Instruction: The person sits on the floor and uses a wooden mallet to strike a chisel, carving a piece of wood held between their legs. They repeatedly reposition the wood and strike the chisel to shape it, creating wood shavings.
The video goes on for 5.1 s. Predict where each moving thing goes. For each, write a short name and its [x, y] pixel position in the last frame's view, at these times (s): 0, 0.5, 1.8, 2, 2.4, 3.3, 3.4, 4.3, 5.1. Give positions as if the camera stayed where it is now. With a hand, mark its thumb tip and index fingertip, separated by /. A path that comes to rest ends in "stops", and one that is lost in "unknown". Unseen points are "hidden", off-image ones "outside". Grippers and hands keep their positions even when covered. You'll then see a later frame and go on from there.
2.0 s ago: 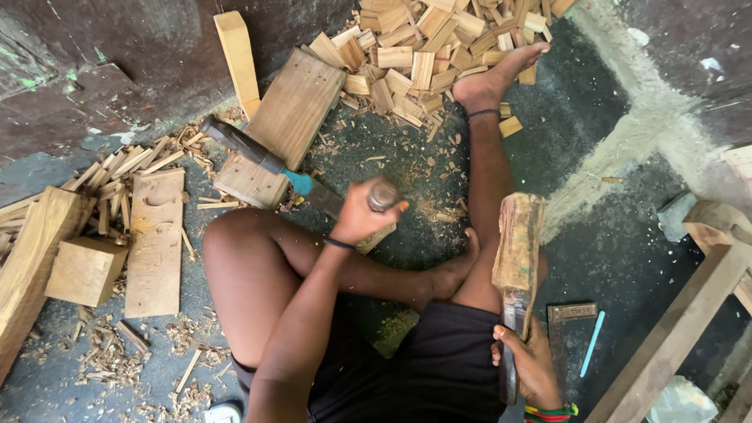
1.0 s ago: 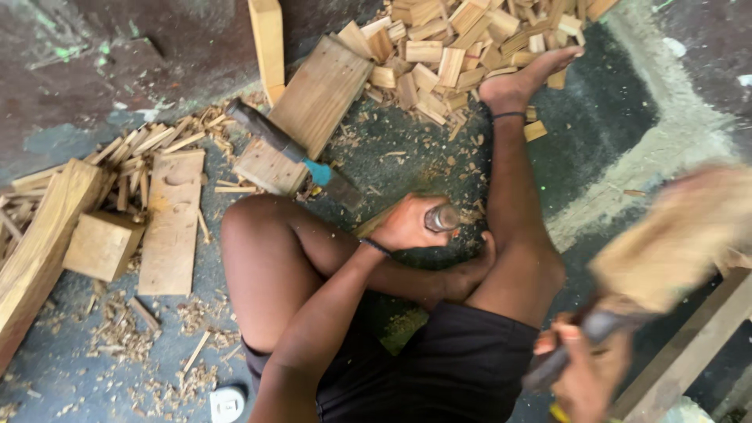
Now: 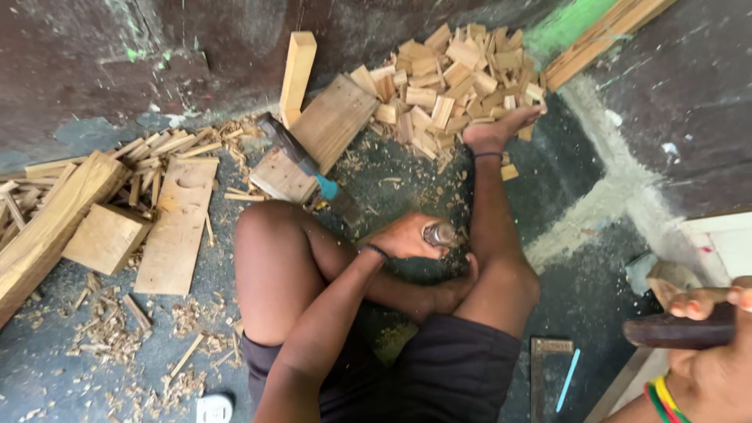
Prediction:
wooden mallet with dark handle: [687, 331] [529, 230] [512, 288] [516, 287] [515, 292] [510, 284] [510, 284] [508, 281] [656, 347]
chisel with round wooden handle: [436, 235] [441, 226] [434, 207] [428, 225] [369, 194] [413, 215] [418, 219] [414, 203] [431, 215]
left hand: [442, 254]/[444, 241] [445, 258]/[450, 244] [446, 221]/[444, 208] [437, 233]/[431, 212] [391, 188]/[385, 188] [432, 226]/[421, 218] [437, 232]/[429, 222] [434, 216]/[430, 206] [441, 237]/[438, 225]
right hand: [710, 305]/[699, 301] [515, 319]/[542, 313] [501, 341]/[508, 335] [499, 338]/[503, 336] [506, 344]/[511, 338] [499, 335]/[509, 333] [500, 333]/[509, 332] [496, 330]/[507, 330] [528, 263]/[543, 260]

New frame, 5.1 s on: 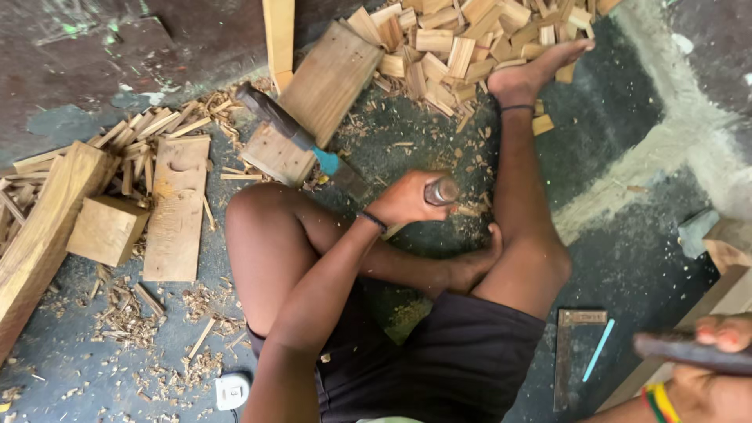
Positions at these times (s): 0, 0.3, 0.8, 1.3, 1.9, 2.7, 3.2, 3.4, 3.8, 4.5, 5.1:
wooden mallet with dark handle: [699, 351] [529, 192] [687, 297] [598, 260] [527, 230] [735, 271] [491, 245] [500, 268] [550, 300] [541, 292] [548, 292]
chisel with round wooden handle: [436, 193] [431, 196] [444, 201] [432, 204] [442, 202] [447, 190] [443, 196] [426, 201] [452, 168] [379, 162] [427, 191]
left hand: [447, 217]/[445, 204] [446, 219]/[447, 195] [449, 226]/[449, 202] [443, 224]/[441, 205] [447, 221]/[448, 202] [455, 207]/[450, 192] [450, 211]/[445, 192] [440, 212]/[433, 188] [459, 181]/[451, 164] [407, 169]/[395, 174] [444, 206]/[440, 189]
right hand: [546, 248]/[566, 244] [513, 279]/[543, 264] [555, 312]/[594, 313] [532, 240]/[561, 224] [506, 302]/[535, 296] [593, 49]/[584, 50] [477, 305]/[488, 296] [483, 331]/[490, 326] [521, 350]/[522, 350] [517, 346]/[519, 350] [521, 340]/[525, 339]

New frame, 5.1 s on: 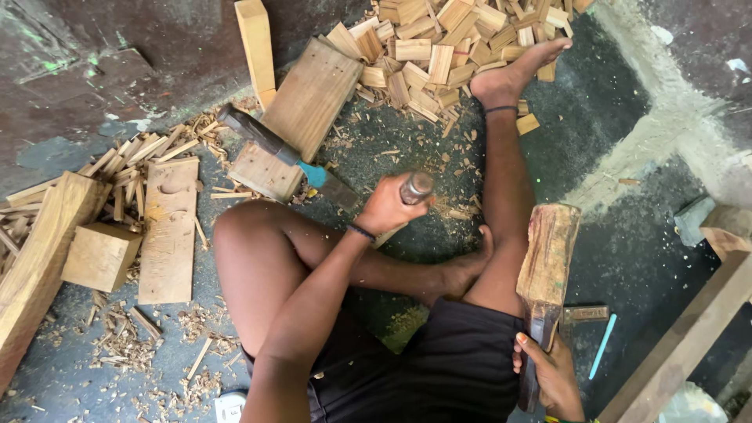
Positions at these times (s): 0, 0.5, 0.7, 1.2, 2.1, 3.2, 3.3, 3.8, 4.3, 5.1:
wooden mallet with dark handle: [545, 282] [549, 279] [579, 293] [581, 270] [585, 228] [648, 213] [700, 267] [501, 235] [564, 277] [573, 281]
chisel with round wooden handle: [412, 190] [405, 176] [417, 178] [430, 199] [422, 187] [444, 218] [433, 209] [456, 223] [377, 184] [417, 203]
left hand: [430, 204]/[426, 187] [425, 195]/[421, 177] [434, 193]/[433, 172] [441, 216]/[436, 199] [431, 214]/[432, 193] [445, 237]/[447, 213] [438, 230]/[437, 210] [451, 243]/[458, 221] [396, 204]/[388, 195] [432, 217]/[423, 201]
right hand: [521, 332]/[525, 332] [519, 331]/[525, 330] [548, 277]/[557, 265] [567, 61]/[555, 58] [508, 298]/[532, 306] [527, 284]/[546, 289] [573, 281]/[589, 284] [494, 311]/[520, 296] [526, 324]/[523, 319] [534, 323]/[532, 319]

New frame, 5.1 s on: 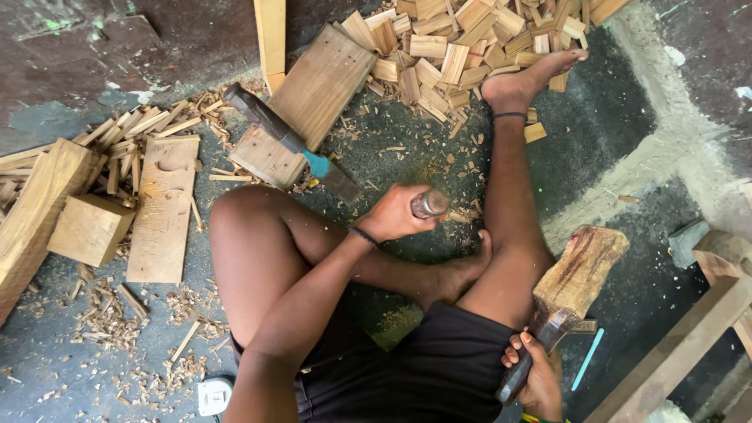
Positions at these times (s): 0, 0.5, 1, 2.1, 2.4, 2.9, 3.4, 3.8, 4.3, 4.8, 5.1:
wooden mallet with dark handle: [569, 296] [618, 297] hidden [727, 314] [736, 291] [486, 220] [511, 289] [534, 290] [526, 287] [500, 274] [513, 301]
chisel with round wooden handle: [425, 206] [432, 199] [436, 202] [432, 205] [430, 205] [440, 215] [411, 189] [408, 181] [428, 205] [392, 185] [377, 237]
left hand: [439, 221]/[431, 204] [444, 222]/[447, 202] [445, 224]/[450, 202] [439, 228]/[441, 208] [438, 225]/[433, 208] [445, 235]/[445, 217] [425, 214]/[413, 207] [430, 197]/[423, 190] [441, 219]/[442, 203] [410, 196]/[405, 188] [398, 245]/[386, 242]
right hand: [527, 334]/[525, 330] [544, 312]/[561, 310] [592, 29]/[567, 5] [600, 61]/[578, 45] [566, 41]/[565, 44] [477, 282]/[511, 266] [481, 335]/[497, 327] [500, 326]/[505, 325] [495, 321]/[505, 316] [476, 316]/[479, 313] [528, 128]/[518, 144]

